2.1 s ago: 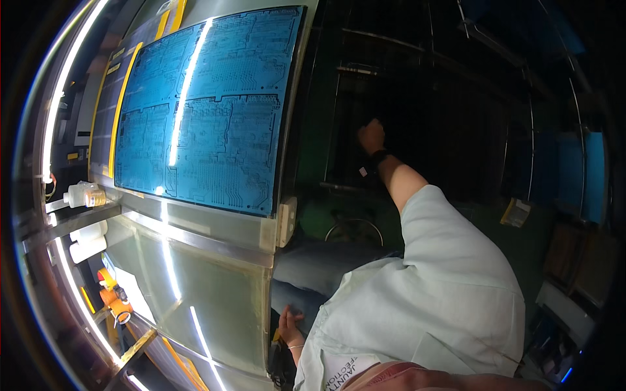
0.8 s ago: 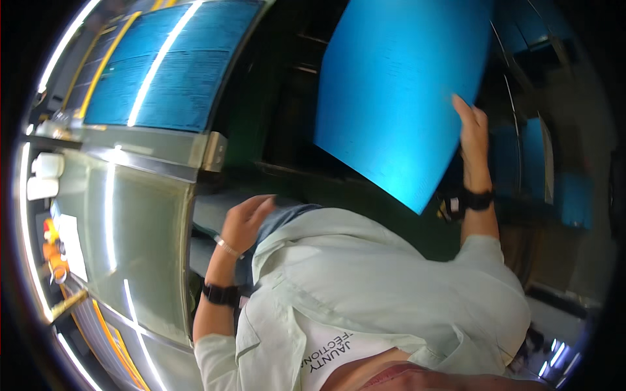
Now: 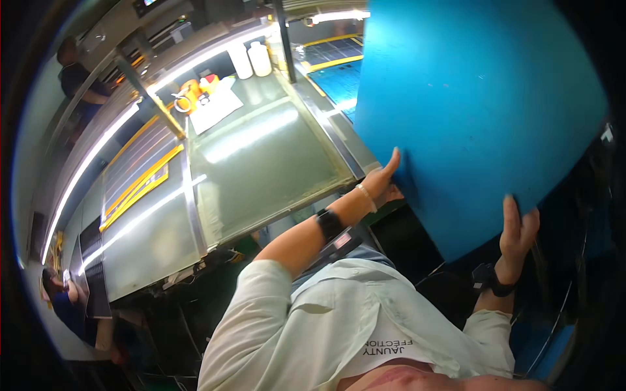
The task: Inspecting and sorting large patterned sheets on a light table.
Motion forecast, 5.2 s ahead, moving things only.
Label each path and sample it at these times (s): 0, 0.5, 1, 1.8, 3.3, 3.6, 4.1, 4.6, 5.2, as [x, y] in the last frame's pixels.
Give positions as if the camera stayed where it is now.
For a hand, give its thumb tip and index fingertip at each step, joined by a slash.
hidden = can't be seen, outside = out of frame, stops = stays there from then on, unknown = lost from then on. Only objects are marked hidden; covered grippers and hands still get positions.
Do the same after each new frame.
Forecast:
large blue panel: [469, 112] [268, 136] [266, 188] [265, 178] stops
large blue panel: [340, 83] [340, 83] [340, 83] [340, 83] [395, 111] [397, 116] [388, 122] [388, 111] [388, 111]
clear circuit film with bold traces: hidden hidden hidden hidden [393, 110] [394, 115] [354, 130] [295, 155] [272, 197]
left hand: [397, 151]/[411, 170] [274, 200]/[282, 177] [268, 247]/[275, 241] [305, 178]/[304, 176] [339, 122]/[348, 124] [332, 110]/[348, 117] [345, 123]/[355, 133] [208, 138]/[250, 132] [192, 211]/[196, 209]
right hand: [510, 201]/[506, 198] [323, 165]/[304, 151] [353, 169]/[354, 149] [386, 189]/[390, 167] [374, 172]/[386, 148] [378, 171]/[382, 155] [448, 43]/[446, 38] [399, 173]/[384, 166] [380, 217]/[379, 220]

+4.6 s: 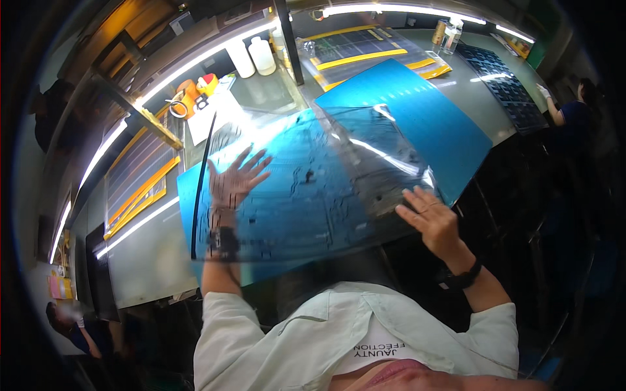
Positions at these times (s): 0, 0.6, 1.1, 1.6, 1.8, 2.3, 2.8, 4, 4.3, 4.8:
large blue panel: [269, 195] [269, 195] [269, 195] [269, 195] [269, 195] [269, 195] [269, 195] [269, 195] [267, 201] [271, 210]
clear circuit film with bold traces: [303, 186] [278, 221] [264, 202] [264, 206] [267, 210] [266, 209] [280, 207] [273, 209] [267, 207] [270, 214]
left hand: [206, 158]/[253, 148] [194, 231]/[199, 227] [159, 186]/[163, 184] [161, 183]/[165, 181] [174, 197]/[175, 197] [185, 188]/[181, 176] [187, 185]/[187, 176] [195, 188]/[183, 179] [192, 189]/[178, 180] [192, 222]/[179, 211]
right hand: [419, 215]/[404, 207] [392, 247]/[391, 248] [376, 215]/[381, 217] [376, 222]/[382, 226] [380, 222]/[387, 226] [388, 229]/[394, 232] [384, 228]/[386, 207] [320, 132]/[321, 111] [342, 175]/[339, 144] [360, 195]/[351, 159]

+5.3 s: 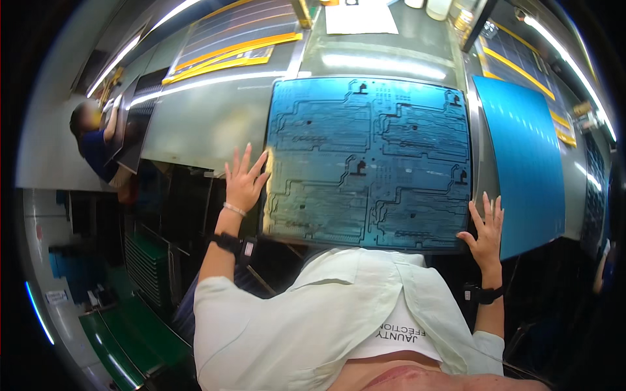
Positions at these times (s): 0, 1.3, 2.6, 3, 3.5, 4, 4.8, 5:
large blue panel: [372, 161] [369, 146] [388, 151] [394, 170] [426, 205] stops
large blue panel: [525, 161] [525, 161] [525, 161] [525, 161] [563, 251] [567, 267] [545, 209] [534, 197]
clear circuit film with black squares: hidden hidden hidden hidden hidden [560, 245] [542, 201] [568, 189]
clear circuit film with bold traces: [372, 163] [371, 143] hidden hidden hidden hidden hidden hidden
left hand: [268, 175]/[266, 154] [260, 198]/[269, 205] [275, 49]/[272, 47] [405, 152]/[410, 118] [478, 163]/[470, 134] [538, 187]/[539, 194] [494, 154]/[515, 185] [499, 166]/[502, 183]
right hand: [460, 231]/[473, 203] [482, 223]/[479, 205] [497, 101]/[495, 106] [541, 262]/[527, 263] [549, 299]/[547, 290] [536, 312]/[548, 303] [487, 262]/[494, 259] [592, 246]/[593, 239]

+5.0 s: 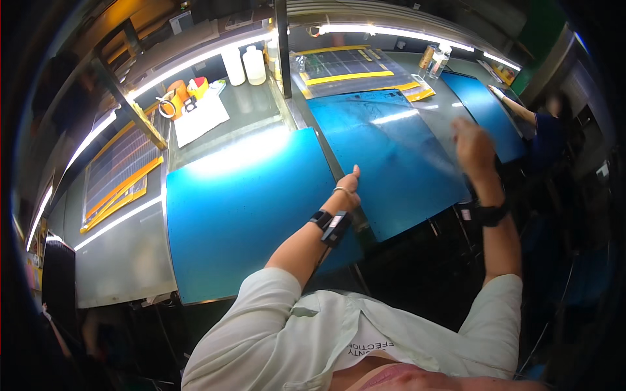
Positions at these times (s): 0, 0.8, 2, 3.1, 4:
large blue panel: [391, 156] [401, 148] stops
clear circuit film with black squares: [396, 122] [339, 193] [263, 221] [266, 215] [268, 215]
left hand: [353, 160]/[366, 170] [264, 179]/[270, 177] [163, 190]/[167, 186] [187, 173]/[184, 167] [188, 182]/[176, 173]
right hand: [458, 130]/[454, 126] [434, 234]/[432, 217] [367, 256]/[370, 260] [376, 258]/[382, 258] [324, 150]/[325, 128]

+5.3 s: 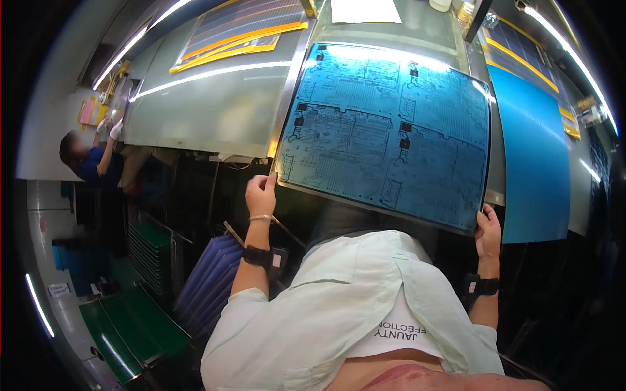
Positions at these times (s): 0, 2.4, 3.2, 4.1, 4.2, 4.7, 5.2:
large blue panel: [533, 156] [526, 165] [487, 186] [519, 308] [513, 296] [497, 251] [502, 248]
left hand: [274, 174]/[269, 179] [489, 192]/[482, 199] [400, 168]/[403, 174] [370, 208]/[370, 203] [359, 193]/[359, 189] [331, 178]/[331, 180] [324, 171]/[321, 174]
right hand: [480, 213]/[480, 203] [566, 234]/[563, 251] [512, 251]/[502, 240] [510, 330]/[507, 329] [503, 309]/[498, 312] [476, 258]/[476, 262] [475, 249]/[475, 253]

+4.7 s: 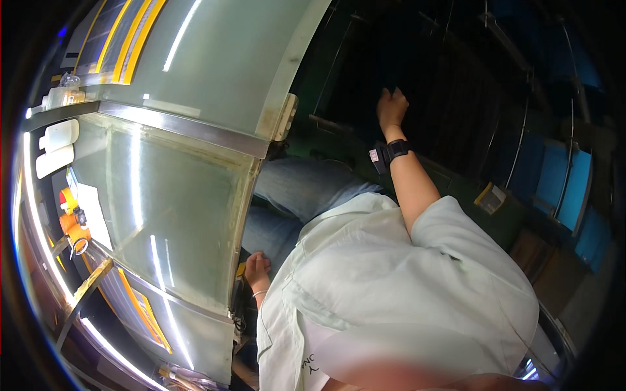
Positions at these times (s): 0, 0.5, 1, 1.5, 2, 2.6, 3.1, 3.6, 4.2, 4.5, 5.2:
gray copper-edged panel: hidden hidden hidden hidden hidden [117, 386] [102, 367] [135, 332] [200, 332] [200, 331] hidden
gray copper-edged panel: hidden hidden hidden hidden hidden hidden [387, 349] [384, 320] [378, 322] [402, 347] outside
left hand: [258, 255]/[260, 253] [253, 253]/[256, 254] [251, 250]/[254, 251] [251, 250]/[254, 251] [255, 247]/[258, 249] [289, 272]/[289, 267] [368, 342]/[370, 341] [384, 344]/[390, 332] [391, 346]/[394, 340] [422, 389]/[423, 383] outside
right hand: [386, 89]/[391, 89] [373, 87]/[380, 85] [377, 87]/[382, 85] [381, 87]/[386, 85] [358, 73]/[363, 70] [33, 204]/[34, 212] [94, 307]/[96, 315] [82, 243]/[83, 242] [141, 256]/[142, 256] [144, 261]/[147, 254] [232, 355]/[222, 352]

